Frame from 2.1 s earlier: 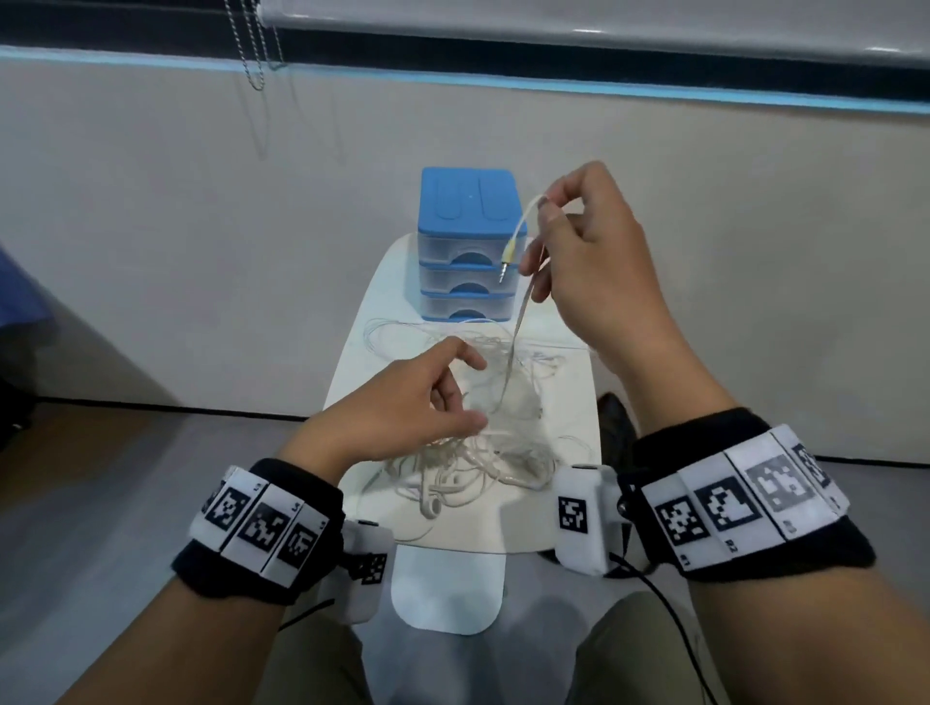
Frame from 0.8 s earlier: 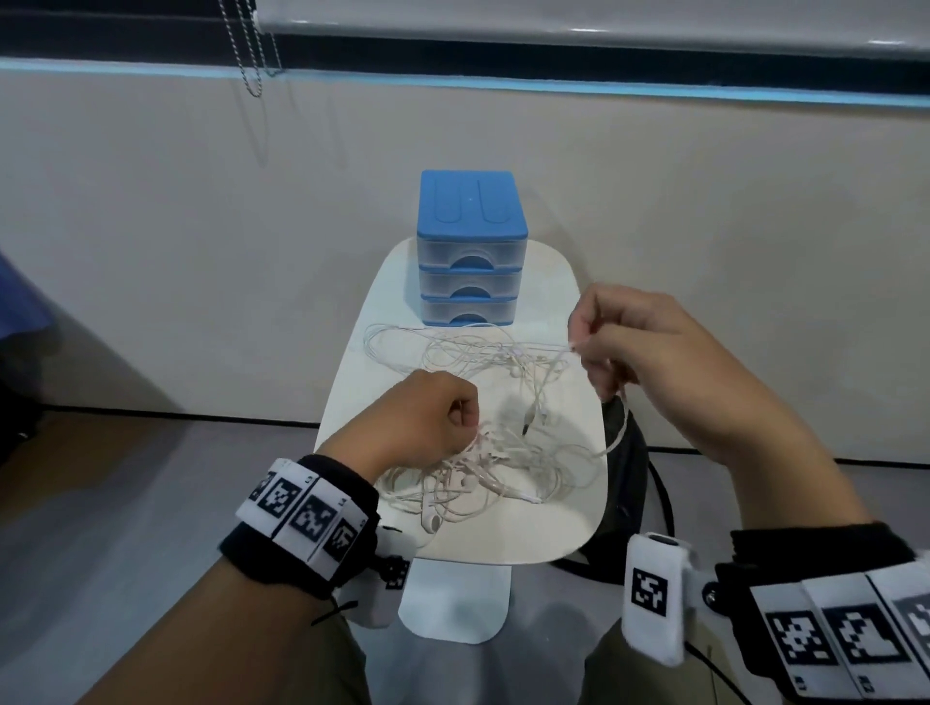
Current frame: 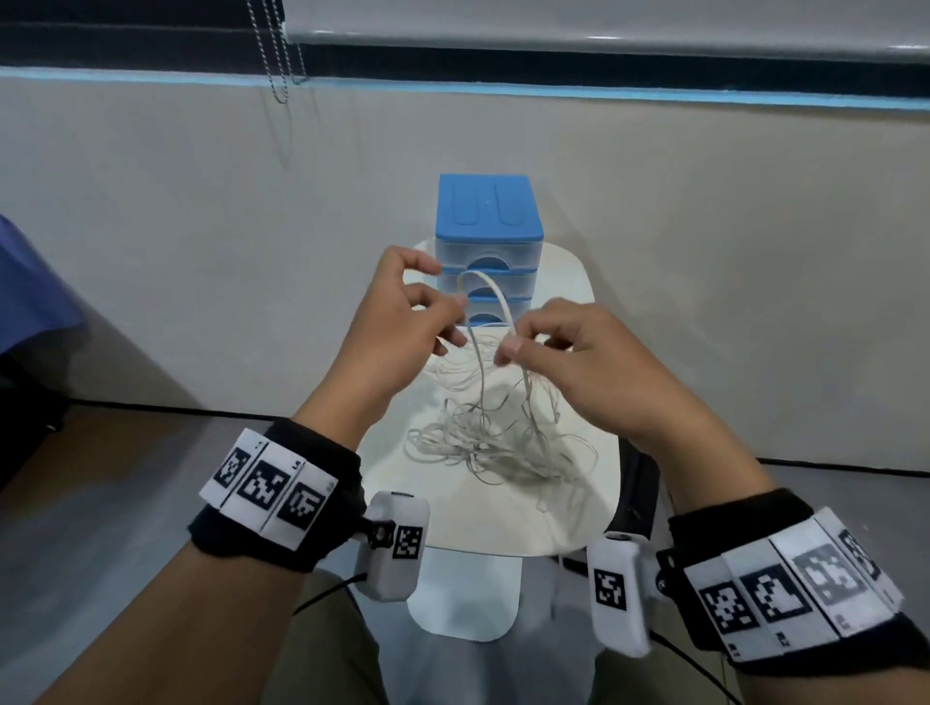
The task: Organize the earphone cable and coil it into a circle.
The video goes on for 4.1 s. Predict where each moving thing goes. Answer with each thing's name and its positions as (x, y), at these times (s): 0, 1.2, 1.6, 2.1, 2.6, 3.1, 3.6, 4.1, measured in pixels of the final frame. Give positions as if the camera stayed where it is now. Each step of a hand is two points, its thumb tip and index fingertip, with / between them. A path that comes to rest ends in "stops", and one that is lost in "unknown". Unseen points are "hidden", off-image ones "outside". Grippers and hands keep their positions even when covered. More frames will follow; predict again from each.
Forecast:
tangled white earphone cables: (497, 433) (527, 462) (516, 470) (506, 475) (502, 477) (453, 340) (458, 365) (474, 368)
left hand: (459, 295)/(440, 276) (512, 459)/(463, 426) (472, 443)/(476, 436) (457, 441)/(466, 437) (472, 441)/(461, 438) (453, 322)/(452, 326) (453, 360)/(443, 361) (468, 343)/(499, 318)
right hand: (505, 340)/(507, 368) (689, 414)/(681, 438) (549, 364)/(536, 354) (567, 407)/(533, 403) (520, 436)/(519, 435) (514, 332)/(530, 337) (622, 248)/(623, 254) (539, 352)/(544, 375)

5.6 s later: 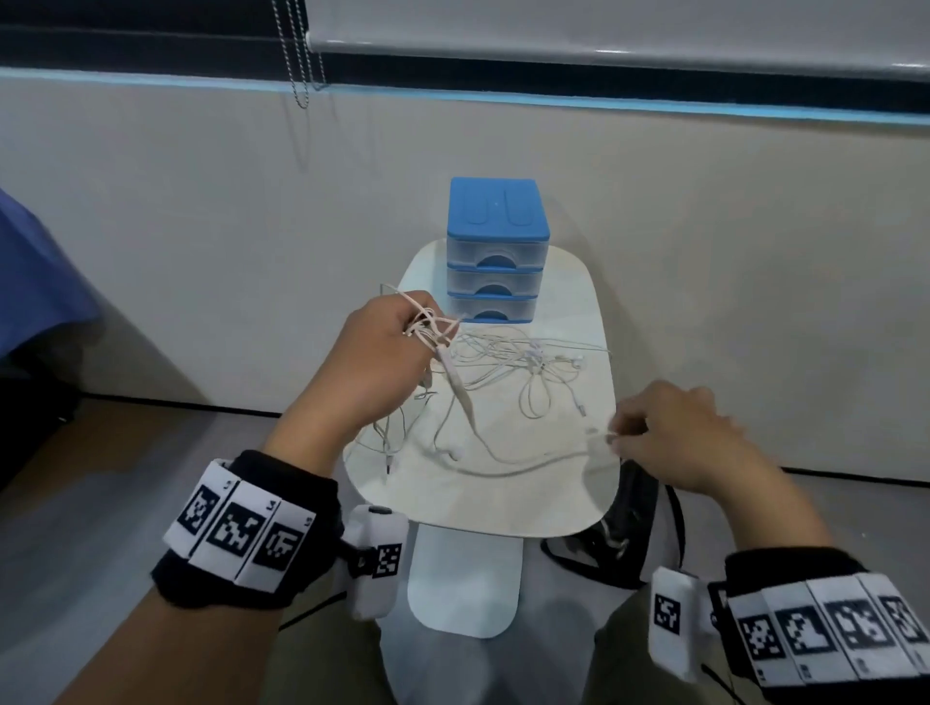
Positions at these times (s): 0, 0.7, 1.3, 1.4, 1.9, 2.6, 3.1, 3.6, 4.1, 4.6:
tangled white earphone cables: (432, 349) (452, 388) (493, 363) (498, 364) (504, 375) (489, 350) (491, 366) (482, 379) (493, 386) (499, 377)
left hand: (445, 321)/(439, 349) (487, 399)/(477, 378) (534, 341)/(525, 340) (537, 343)/(530, 343) (528, 339)/(521, 359) (485, 313)/(475, 281) (459, 368)/(514, 331) (483, 367)/(519, 349) (514, 355)/(493, 375) (510, 345)/(497, 375)
right hand: (611, 442)/(606, 449) (546, 390)/(551, 392) (572, 330)/(569, 333) (561, 339)/(553, 342) (564, 294)/(571, 284) (546, 354)/(520, 344) (565, 319)/(542, 339) (508, 321)/(533, 364) (588, 288)/(563, 287) (680, 166)/(667, 208)

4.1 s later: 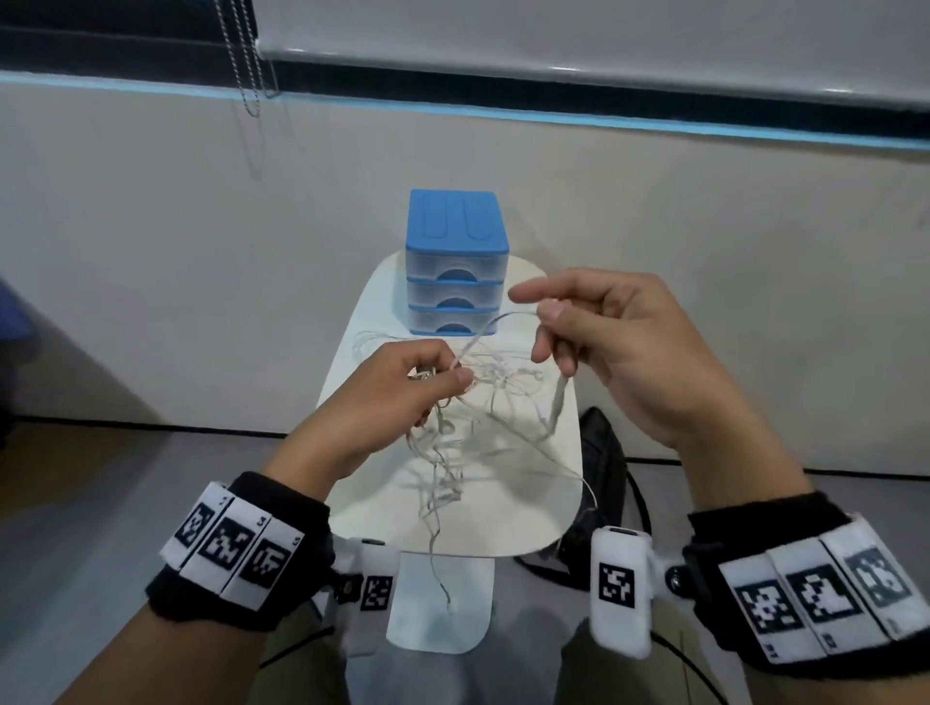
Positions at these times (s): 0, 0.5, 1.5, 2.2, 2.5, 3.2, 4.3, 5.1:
tangled white earphone cables: (450, 407) (454, 400) (411, 379) (414, 389) (428, 369) (410, 366) (398, 356) (437, 374)
left hand: (472, 373)/(451, 394) (467, 364)/(455, 395) (443, 333)/(433, 352) (452, 354)/(442, 375) (466, 313)/(454, 340) (445, 314)/(445, 329) (379, 309)/(402, 282) (436, 380)/(433, 375)
right hand: (542, 307)/(518, 306) (623, 191)/(611, 233) (614, 216)/(651, 273) (635, 190)/(657, 217) (479, 337)/(500, 364) (652, 385)/(669, 408) (444, 424)/(435, 453) (484, 383)/(491, 420)

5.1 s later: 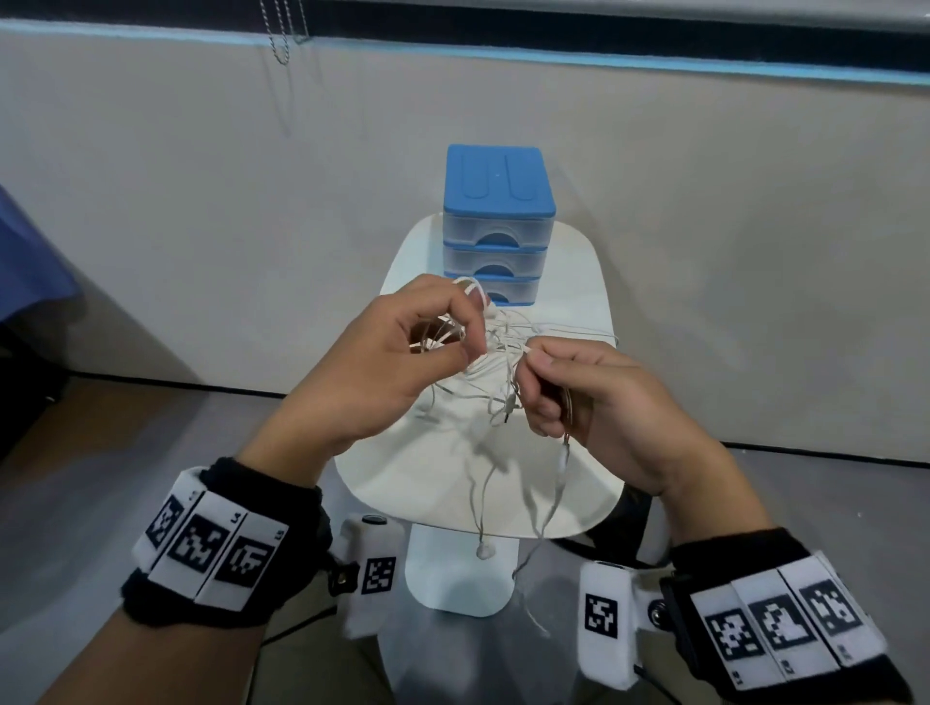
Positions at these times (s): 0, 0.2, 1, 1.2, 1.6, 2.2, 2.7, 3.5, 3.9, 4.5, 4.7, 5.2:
tangled white earphone cables: (480, 349) (484, 360) (490, 380) (489, 375) (488, 370) (472, 354) (474, 365) (504, 366) (512, 359) (511, 364) (508, 369) (512, 373)
left hand: (477, 354)/(476, 349) (505, 358)/(499, 347) (502, 340)/(501, 355) (492, 321)/(494, 339) (473, 277)/(479, 306) (466, 253)/(472, 280) (437, 280)/(443, 299) (520, 324)/(512, 344) (532, 332)/(533, 324) (546, 356)/(541, 342) (531, 341)/(533, 348) (531, 360)/(534, 355)
right hand: (531, 360)/(537, 401) (538, 355)/(550, 398) (497, 388)/(527, 368) (513, 377)/(525, 382) (536, 377)/(531, 360) (490, 387)/(495, 372) (523, 331)/(533, 335) (543, 318)/(551, 322) (547, 316)/(558, 324) (553, 330)/(559, 335) (555, 340)/(559, 348) (560, 349)/(565, 357)

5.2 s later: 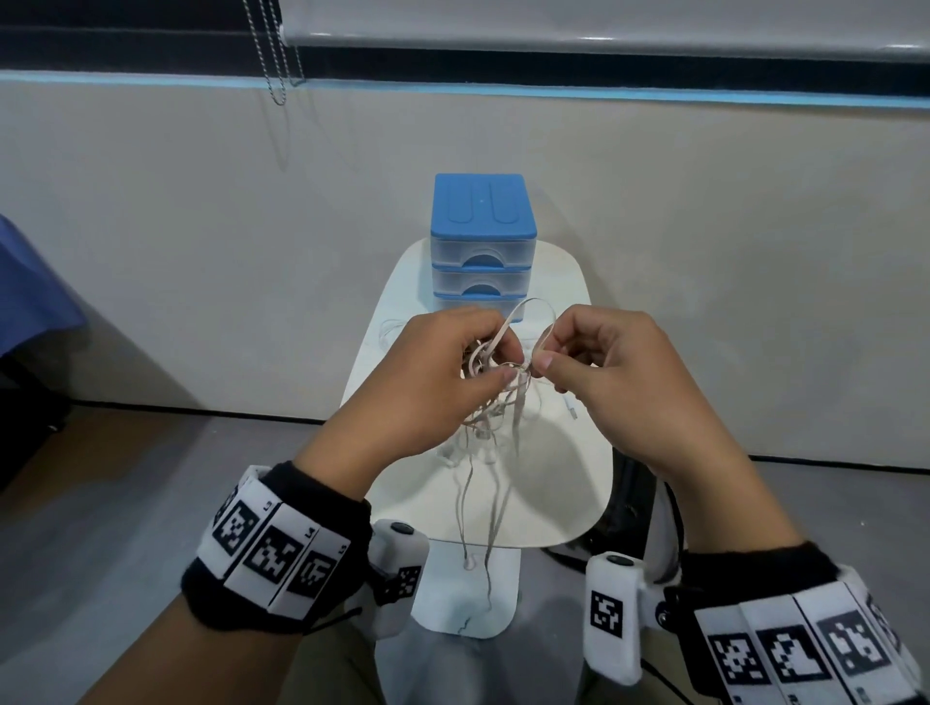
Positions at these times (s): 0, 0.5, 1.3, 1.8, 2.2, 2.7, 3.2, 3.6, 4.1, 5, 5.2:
tangled white earphone cables: (494, 385) (481, 400) (505, 429) (456, 404) (462, 407) (452, 412) (457, 415) (456, 416) (451, 397) (458, 369) (440, 375)
left hand: (512, 372)/(514, 367) (481, 347)/(469, 361) (540, 411)/(540, 418) (481, 325)/(492, 344) (488, 321)/(493, 337) (475, 368)/(463, 384) (491, 360)/(477, 376) (468, 370)/(468, 382) (472, 367)/(470, 374) (470, 311)/(463, 341) (483, 336)/(451, 352)
right hand: (539, 361)/(543, 368) (508, 373)/(518, 372) (559, 261)/(575, 252) (605, 444)/(540, 403) (504, 313)/(515, 351) (757, 154)/(784, 181) (559, 232)/(564, 279) (668, 168)/(697, 193) (616, 152)/(592, 193) (476, 337)/(507, 352) (547, 268)/(548, 274)

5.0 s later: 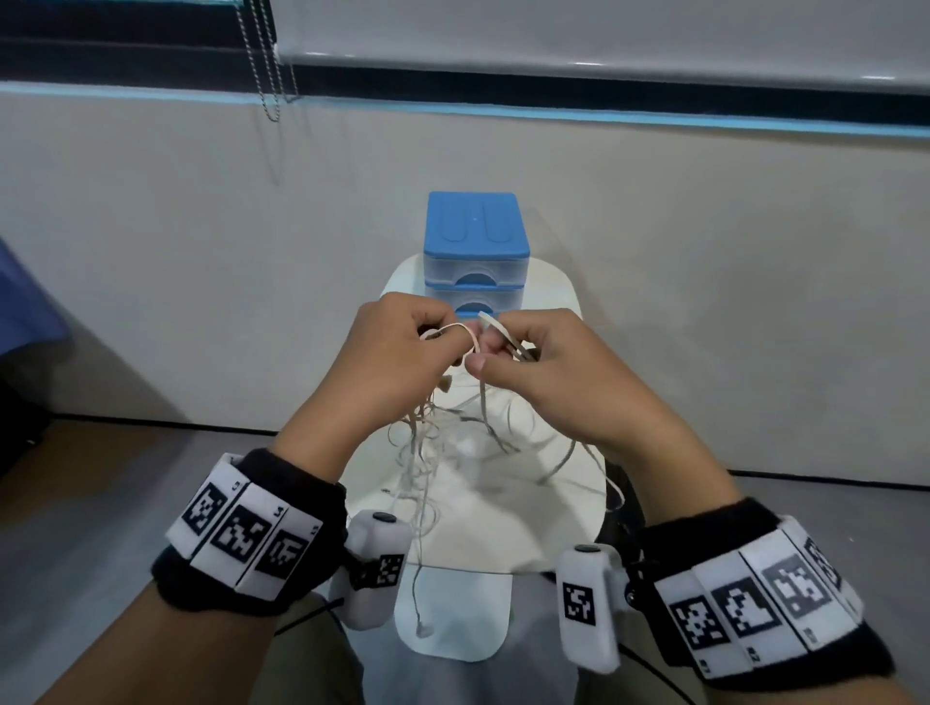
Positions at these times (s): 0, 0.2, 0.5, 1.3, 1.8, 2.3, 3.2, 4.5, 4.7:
tangled white earphone cables: (450, 392) (433, 399) (443, 388) (472, 410) (458, 462) (447, 412) (387, 430) (460, 512) (484, 493)
left hand: (463, 334)/(456, 364) (476, 359)/(444, 374) (472, 378)/(437, 399) (469, 301)/(493, 338) (486, 417)/(471, 445) (457, 323)/(454, 356) (403, 339)/(402, 352) (357, 275)/(354, 191) (384, 433)/(385, 370)
right hand: (469, 361)/(500, 376) (541, 294)/(542, 300) (648, 196)/(653, 214) (609, 287)/(624, 296) (718, 157)/(714, 167) (468, 349)/(479, 371) (440, 260)/(455, 282) (510, 444)/(515, 477) (547, 409)/(542, 451)

